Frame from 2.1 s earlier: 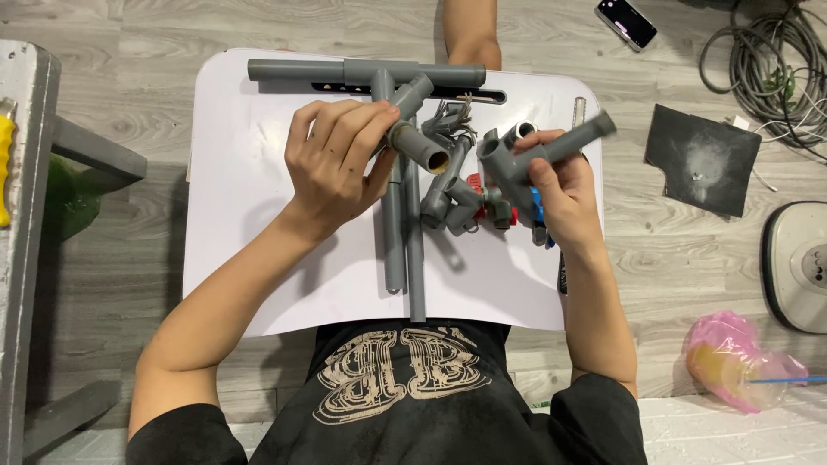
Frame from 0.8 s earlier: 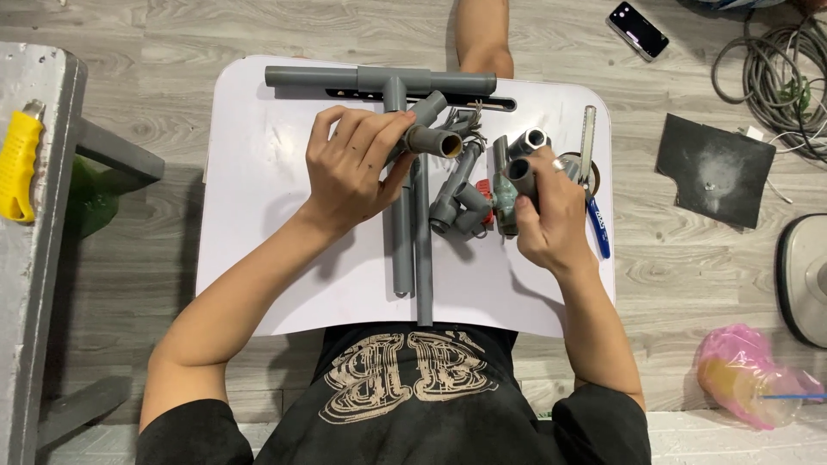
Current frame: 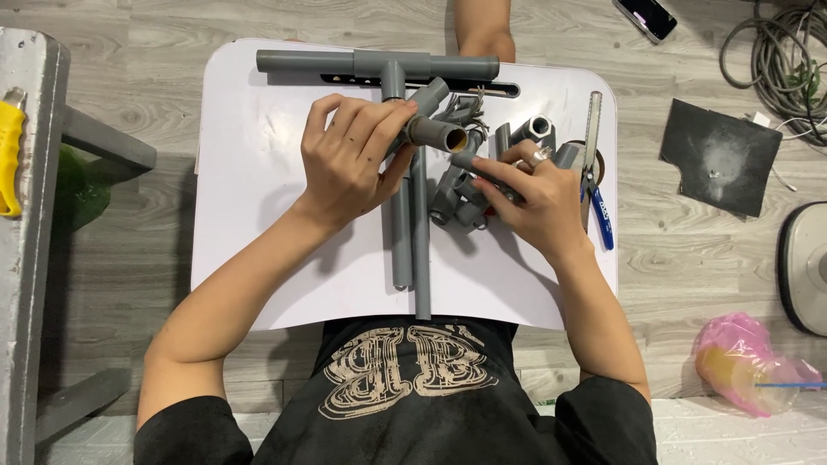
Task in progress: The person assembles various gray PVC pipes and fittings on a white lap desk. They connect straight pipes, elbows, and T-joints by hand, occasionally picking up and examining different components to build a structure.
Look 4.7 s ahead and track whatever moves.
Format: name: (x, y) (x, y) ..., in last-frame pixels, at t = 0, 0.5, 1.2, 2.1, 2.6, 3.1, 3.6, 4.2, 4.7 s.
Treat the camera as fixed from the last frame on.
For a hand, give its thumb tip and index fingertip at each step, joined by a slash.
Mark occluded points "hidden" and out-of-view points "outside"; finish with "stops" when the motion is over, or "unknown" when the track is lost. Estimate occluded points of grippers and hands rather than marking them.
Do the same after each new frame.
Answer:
gray PVC tee with short pipes and a brown-stained end: (417, 123) (396, 157) (417, 245) (420, 200) (406, 175) (396, 169) (391, 176) (409, 140) (448, 178)
small gray PVC tee with a stem pipe: (507, 178) (525, 204) (473, 263) (556, 236) (520, 207) (480, 252) (469, 258) stops
left hand: (416, 125)/(418, 100) (415, 146)/(387, 150) (449, 246)/(469, 225) (435, 168)/(450, 170) (446, 203)/(447, 150) (423, 165)/(461, 158) (423, 170)/(474, 171) (400, 156)/(464, 157) (440, 203)/(457, 220)
right hand: (478, 175)/(475, 165) (470, 211)/(476, 210) (484, 319)/(482, 327) (565, 224)/(546, 235) (517, 207)/(495, 164) (479, 262)/(470, 235) (460, 242)/(479, 222) (501, 163)/(512, 151) (491, 176)/(495, 145)

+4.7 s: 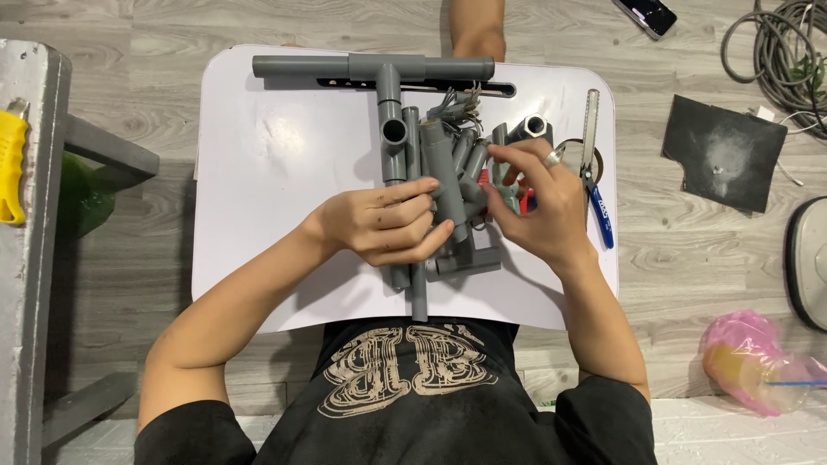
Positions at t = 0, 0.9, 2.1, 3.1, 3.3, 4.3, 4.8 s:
gray PVC tee with short pipes and a brown-stained end: (442, 181) (481, 151) (505, 177) (504, 183) (506, 182) (514, 197) (514, 197)
gray PVC double-tee fitting: (389, 98) (389, 98) (387, 101) (387, 94) (386, 90) (422, 164) (434, 154)
short gray PVC pipe with a capped end: (460, 68) (460, 68) (460, 68) (469, 58) (478, 51) (529, 153) (550, 149)
medium straight gray PVC pipe with a stained end: (301, 66) (301, 66) (301, 66) (306, 61) (298, 45) (347, 74) (359, 30)
medium straight gray PVC pipe: (401, 274) (401, 274) (401, 274) (399, 236) (397, 240) (374, 311) (369, 314)
left hand: (435, 205)/(453, 222) (415, 157)/(431, 159) (409, 137)/(393, 125) (407, 139)/(388, 125) (406, 146)/(385, 128) (414, 230)/(409, 206) (434, 231)/(445, 120)
right hand: (487, 177)/(489, 147) (482, 194)/(487, 178) (500, 169)/(517, 154) (500, 170)/(507, 155) (509, 160)/(523, 141) (509, 161)/(524, 137) (513, 156)/(538, 128)

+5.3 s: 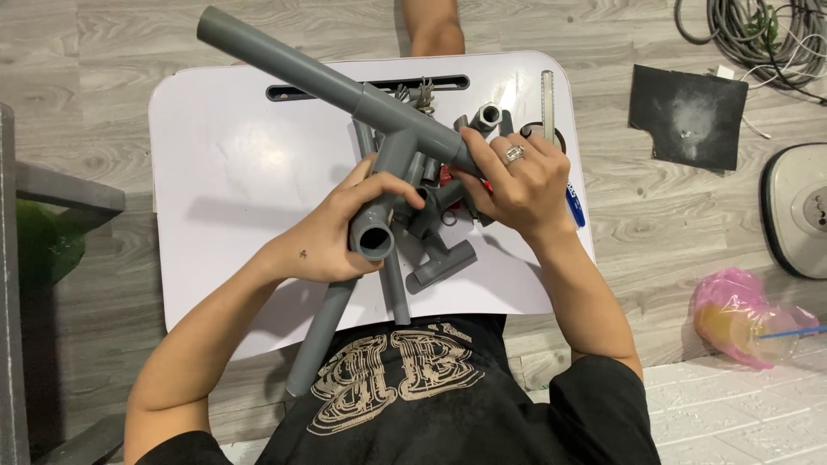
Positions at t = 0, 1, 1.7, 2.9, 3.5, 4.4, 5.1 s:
gray PVC double-tee fitting: (392, 168) (392, 179) (390, 166) (338, 112) (331, 112) (336, 114) (337, 118)
short gray PVC pipe with a capped end: (491, 165) (493, 185) (491, 170) (526, 123) (506, 132) (514, 158) (500, 219)
medium straight gray PVC pipe with a stained end: (280, 59) (279, 52) (277, 55) (213, 51) (226, 67) (229, 58) (231, 56)
medium straight gray PVC pipe: (319, 336) (295, 315) (310, 344) (341, 279) (337, 260) stops
left hand: (378, 257)/(424, 206) (366, 261)/(395, 235) (369, 256)/(401, 216) (351, 187)/(370, 121) (346, 173)/(355, 124) (351, 177)/(363, 123) (354, 179)/(364, 127)
right hand: (456, 164)/(465, 127) (474, 186)/(455, 168) (461, 172)/(466, 137) (513, 128)/(523, 96) (490, 138)/(509, 102) (512, 167)/(508, 119) (493, 172)/(503, 138)

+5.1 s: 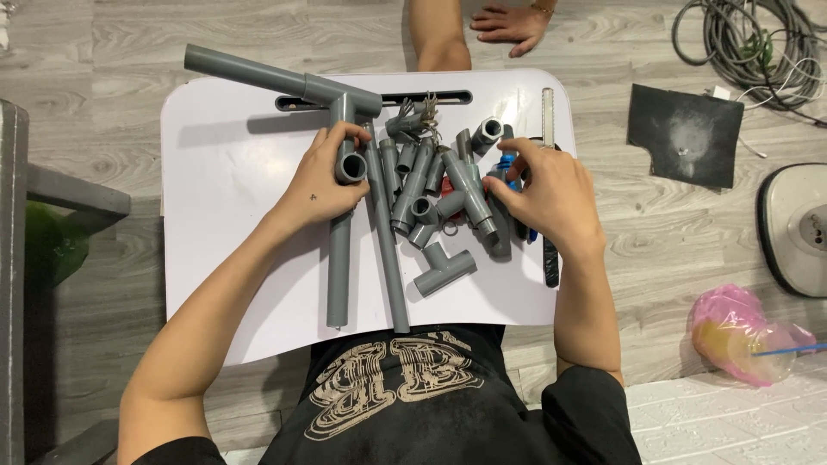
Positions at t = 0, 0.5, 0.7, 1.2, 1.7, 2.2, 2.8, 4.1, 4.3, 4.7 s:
gray PVC double-tee fitting: (344, 129) (343, 123) (343, 128) (352, 133) (412, 278) (410, 251) (381, 267) (378, 259) (354, 209) (333, 179)
medium straight gray PVC pipe with a stained end: (246, 70) (245, 69) (246, 69) (244, 37) (445, 145) (523, 177) (512, 247) (541, 235) (529, 187) (522, 176)
medium straight gray PVC pipe: (339, 270) (337, 269) (332, 273) (302, 301) (272, 307) (240, 148) (271, 124) (247, 102) (215, 92) (209, 48)
left hand: (358, 188)/(369, 139) (356, 188)/(369, 138) (358, 188)/(361, 115) (357, 196)/(296, 67) (384, 316)/(426, 225) (378, 237)/(390, 182) (371, 187)/(377, 214) (364, 178)/(363, 217) (323, 136)/(319, 164) (333, 110)/(286, 90)
right hand: (492, 183)/(502, 151) (492, 186)/(498, 157) (493, 171)/(504, 150) (506, 142)/(508, 141) (470, 187)/(496, 154) (478, 196)/(474, 210) (452, 251)/(462, 266) (481, 222)/(503, 244) (476, 209)/(508, 177) (508, 167)/(521, 158)

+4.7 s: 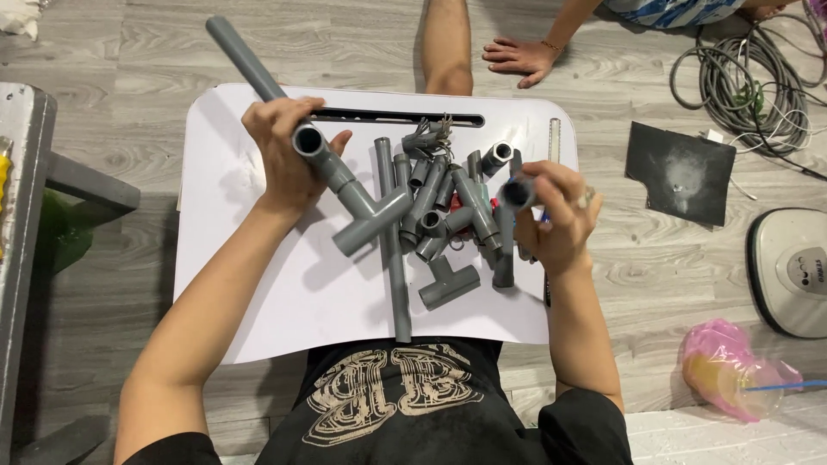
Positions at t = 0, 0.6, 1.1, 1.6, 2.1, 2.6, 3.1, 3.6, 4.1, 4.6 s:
gray PVC double-tee fitting: (349, 191) (314, 182) (308, 183) (305, 183) (311, 184) (308, 183) (267, 201) (296, 203) (312, 194) (301, 217)
medium straight gray PVC pipe with a stained end: (532, 200) (547, 146) (568, 134) (565, 128) (504, 97) (436, 111) stops
medium straight gray PVC pipe: (246, 62) (311, 56) (329, 59) (324, 49) (333, 44) (330, 45) (366, 93) (437, 203) (464, 221) (454, 269)
left hand: (354, 127)/(313, 105) (356, 121)/(310, 82) (353, 125)/(313, 90) (348, 123)/(309, 88) (358, 127)/(316, 89) (357, 125)/(311, 88) (341, 149)/(330, 119) (368, 200)/(361, 138) (359, 191)/(374, 176) (336, 251)/(350, 249)
right hand: (518, 192)/(531, 184) (536, 163)/(553, 126) (555, 147)/(590, 120) (569, 136)/(608, 107) (523, 113)/(532, 89) (465, 123)/(452, 105) (493, 101)/(522, 27) (436, 203)/(437, 178) (436, 218)/(438, 192) (423, 269)/(409, 275)

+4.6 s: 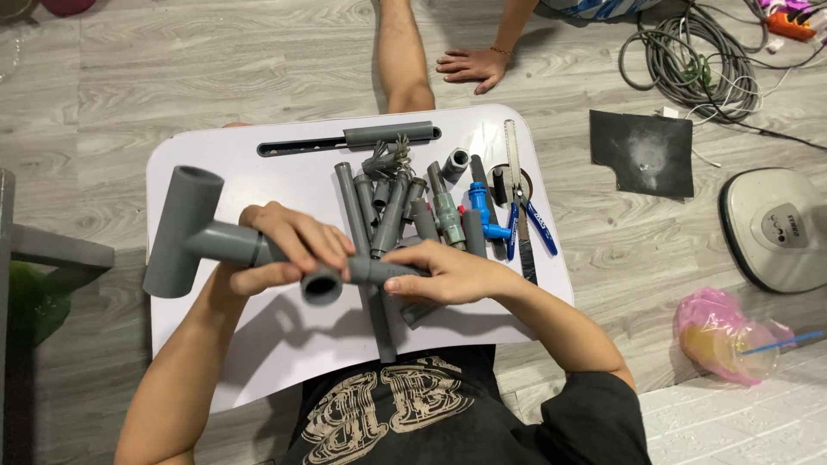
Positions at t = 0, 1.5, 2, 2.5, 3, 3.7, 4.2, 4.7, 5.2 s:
gray PVC double-tee fitting: (258, 248) (259, 159) (257, 158) (260, 159) (260, 158) (264, 162) (265, 161) (255, 156) (363, 222)
medium straight gray PVC pipe with a stained end: (389, 133) (389, 133) (389, 133) (389, 133) (389, 133) (350, 135) (345, 135) stops
medium straight gray PVC pipe: (420, 276) (512, 146) (495, 116) (472, 133) (469, 124) (435, 127) stops
left hand: (298, 277)/(311, 273) (232, 136)/(269, 134) (232, 137)/(267, 130) (237, 135)/(268, 137) (237, 135)/(266, 137) (244, 137)/(270, 142) (248, 136)/(270, 143) (231, 135)/(261, 130) (352, 218)/(361, 201)
right hand: (391, 281)/(379, 289) (514, 148)/(546, 103) (510, 143)/(508, 106) (499, 145)/(482, 123) (495, 135)/(477, 117) (487, 133)/(452, 117) (478, 142)/(450, 124) (497, 128)/(473, 111) (459, 242)/(435, 183)

